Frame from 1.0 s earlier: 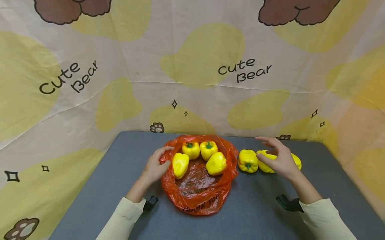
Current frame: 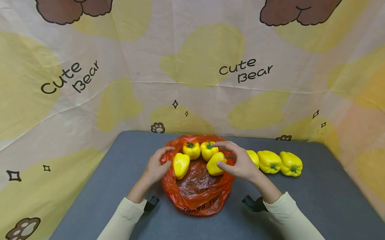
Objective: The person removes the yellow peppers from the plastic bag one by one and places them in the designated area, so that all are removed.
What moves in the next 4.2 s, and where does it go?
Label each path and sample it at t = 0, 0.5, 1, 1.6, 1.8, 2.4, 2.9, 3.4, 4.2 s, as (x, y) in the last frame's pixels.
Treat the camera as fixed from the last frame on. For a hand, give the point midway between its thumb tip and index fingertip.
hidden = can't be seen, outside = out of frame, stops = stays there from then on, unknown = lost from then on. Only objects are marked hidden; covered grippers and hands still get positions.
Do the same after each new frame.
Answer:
yellow bell pepper: (217, 165) (217, 165) (217, 164) (217, 165) (217, 165) (216, 165) (216, 165) (222, 168) (251, 172)
right hand: (213, 155) (213, 156) (213, 160) (214, 165) (213, 165) (212, 164) (213, 164) (220, 167) (249, 169)

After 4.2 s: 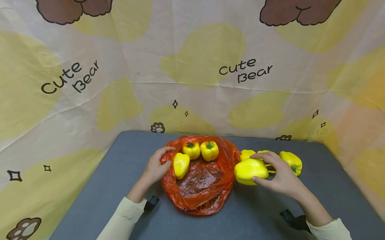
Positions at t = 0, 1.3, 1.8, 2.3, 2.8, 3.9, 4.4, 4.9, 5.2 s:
yellow bell pepper: (251, 171) (255, 178) (253, 179) stops
right hand: (249, 169) (253, 175) (252, 176) (252, 178) (251, 177) (240, 163) (227, 159) (209, 159) (199, 160)

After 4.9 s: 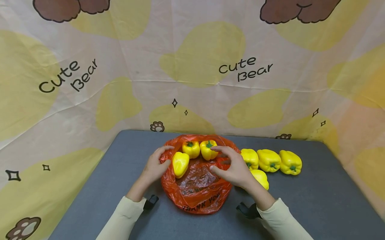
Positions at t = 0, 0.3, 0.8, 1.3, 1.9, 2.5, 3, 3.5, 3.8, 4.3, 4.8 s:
yellow bell pepper: (180, 164) (180, 164) (180, 164) (180, 164) (181, 164) (180, 164) (180, 164) (181, 165) (183, 165) (188, 165) (197, 165)
right hand: (208, 158) (198, 159) (185, 161) (180, 161) (179, 160) (178, 161) (178, 161) (180, 161) (182, 162) (189, 161) (199, 162)

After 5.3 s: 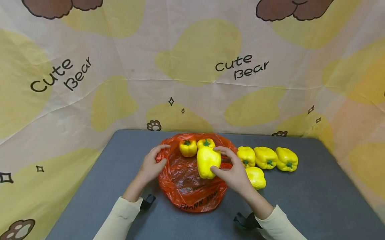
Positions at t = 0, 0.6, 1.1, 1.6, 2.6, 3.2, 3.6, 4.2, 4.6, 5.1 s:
yellow bell pepper: (208, 162) (235, 159) (261, 161) (275, 169) (275, 174) (275, 175) (274, 178) stops
right hand: (210, 159) (238, 156) (265, 159) (279, 165) (277, 170) (276, 171) (274, 171) (275, 165) (271, 159) (249, 149)

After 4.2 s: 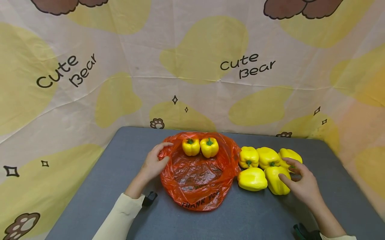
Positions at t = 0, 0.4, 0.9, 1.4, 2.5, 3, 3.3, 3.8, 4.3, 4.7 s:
right hand: (279, 167) (275, 160) (253, 149) (230, 141) (201, 143) (202, 144) (201, 145) (202, 146) stops

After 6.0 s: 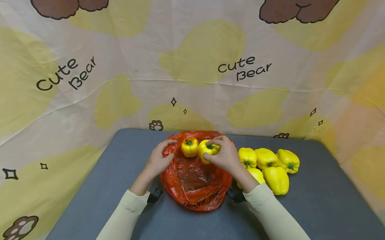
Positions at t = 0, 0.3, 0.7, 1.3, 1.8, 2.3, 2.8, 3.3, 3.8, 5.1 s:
yellow bell pepper: (209, 151) (213, 150) (223, 149) (246, 149) (273, 152) (296, 160) (306, 167) (305, 172) (301, 174) (296, 179)
right hand: (203, 150) (207, 150) (218, 148) (243, 147) (270, 150) (292, 157) (301, 164) (301, 169) (296, 172) (290, 177)

